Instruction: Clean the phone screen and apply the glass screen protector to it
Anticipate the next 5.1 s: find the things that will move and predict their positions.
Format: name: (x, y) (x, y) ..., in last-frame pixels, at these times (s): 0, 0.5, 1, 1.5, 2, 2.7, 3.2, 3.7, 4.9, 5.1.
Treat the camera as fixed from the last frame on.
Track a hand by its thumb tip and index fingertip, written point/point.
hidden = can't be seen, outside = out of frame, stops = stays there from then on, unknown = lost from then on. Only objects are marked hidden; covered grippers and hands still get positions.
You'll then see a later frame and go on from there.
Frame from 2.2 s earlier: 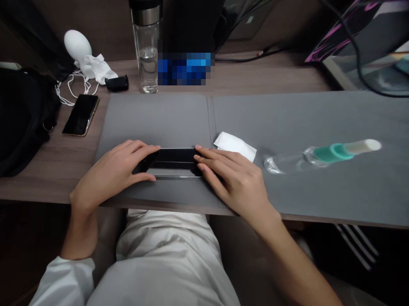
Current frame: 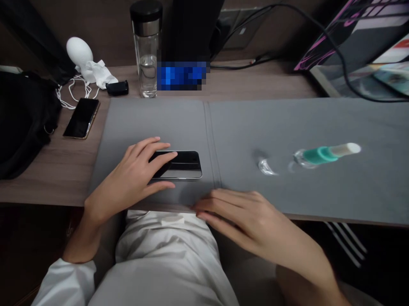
folded white cleaning wipe: hidden hidden hidden (213, 159) (216, 157) (188, 165) (188, 165) (188, 156) (193, 157) (193, 156)
left hand: (173, 185)/(177, 157) (167, 173)/(173, 151) (165, 174)/(171, 155) (166, 176)/(171, 153) (165, 178)/(173, 151) (172, 183)/(174, 152) stops
right hand: (203, 213)/(197, 213) (172, 219)/(163, 214) (172, 243)/(161, 244) (222, 155)/(216, 146) (231, 162)/(226, 139) (191, 183)/(190, 156) (190, 182)/(189, 155) (191, 172)/(188, 147) (200, 174)/(192, 161) (198, 176)/(191, 162)

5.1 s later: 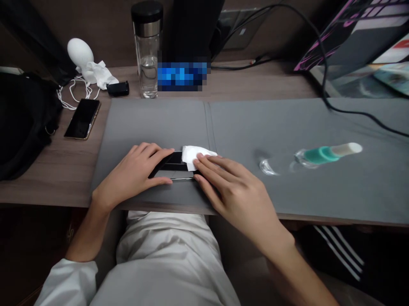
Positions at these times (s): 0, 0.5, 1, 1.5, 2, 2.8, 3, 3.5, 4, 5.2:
folded white cleaning wipe: (194, 156) (195, 162) (194, 184) (193, 159) (200, 154) (199, 150) (204, 160) (199, 155) (196, 152) (168, 149)
left hand: (173, 183)/(175, 152) (173, 182)/(175, 152) (172, 180)/(175, 152) (173, 182)/(174, 153) (174, 183)/(175, 152) (174, 182)/(175, 151) (175, 182)/(175, 150) (174, 182)/(174, 151) (175, 182)/(175, 150) (158, 178)/(158, 142)
right hand: (200, 177)/(192, 163) (203, 181)/(193, 164) (212, 178)/(204, 168) (210, 175)/(191, 154) (192, 184)/(190, 157) (185, 183)/(189, 150) (184, 196)/(192, 160) (184, 190)/(186, 157) (181, 188)/(183, 154) (150, 183)/(157, 153)

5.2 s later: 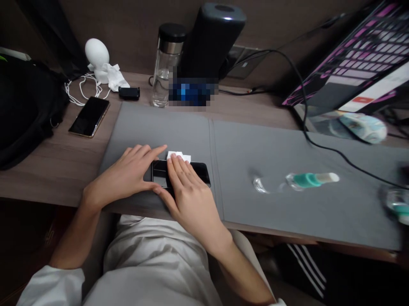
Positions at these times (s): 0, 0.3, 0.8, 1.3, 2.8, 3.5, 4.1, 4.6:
folded white cleaning wipe: (178, 156) (172, 166) (160, 167) (169, 169) (243, 163) stops
left hand: (163, 183)/(167, 149) (159, 184)/(168, 149) (155, 181)/(163, 137) (161, 185)/(169, 140) (158, 180)/(167, 167) stops
right hand: (156, 188)/(166, 160) (149, 205)/(160, 171) (140, 210)/(149, 174) (152, 206)/(156, 176) (201, 176)/(194, 160) (200, 178)/(195, 162) stops

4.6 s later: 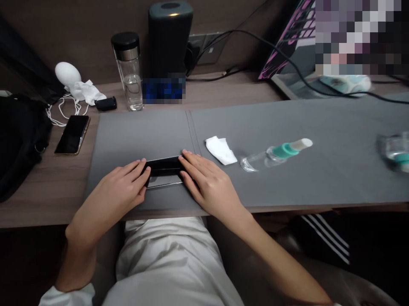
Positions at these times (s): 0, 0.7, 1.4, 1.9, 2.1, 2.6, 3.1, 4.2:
left hand: (142, 186)/(150, 170) (141, 184)/(151, 171) (141, 185)/(152, 172) (141, 187)/(154, 172) (141, 186)/(154, 172) (150, 187)/(153, 173) stops
right hand: (183, 173)/(178, 159) (183, 174)/(175, 159) (180, 177)/(175, 158) (175, 182)/(175, 158) (175, 182)/(175, 158) (175, 182)/(177, 160) (175, 181)/(176, 160) (195, 177)/(190, 146)

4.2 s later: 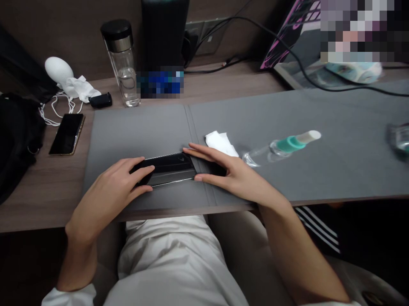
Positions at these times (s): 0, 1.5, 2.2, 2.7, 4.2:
left hand: (150, 186)/(153, 167) (149, 187)/(152, 168) (149, 187)/(152, 157) (149, 187)/(151, 158) (150, 188)/(151, 153)

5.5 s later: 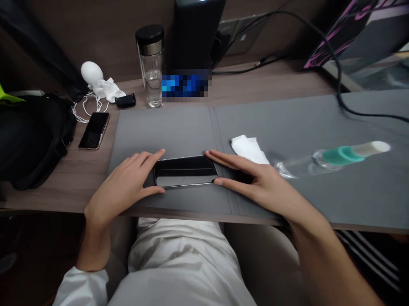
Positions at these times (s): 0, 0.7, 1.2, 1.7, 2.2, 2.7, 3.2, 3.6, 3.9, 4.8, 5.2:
black smartphone with silver edge: (185, 171) (185, 170) (185, 171) (184, 170) (185, 170) (184, 171) (172, 174) stops
left hand: (163, 187)/(166, 152) (164, 185)/(166, 151) (168, 189)/(164, 161) (168, 187)/(162, 161) (167, 187)/(162, 162) (168, 187)/(162, 162) (168, 189)/(161, 165) stops
right hand: (215, 178)/(208, 151) (214, 177)/(207, 151) (214, 177)/(208, 150) (213, 178)/(207, 151) (213, 176)/(206, 149) (213, 177)/(206, 150) (197, 187)/(180, 170) (159, 188)/(153, 175) (167, 185)/(159, 173) (231, 170)/(208, 167) (212, 181)/(196, 169)

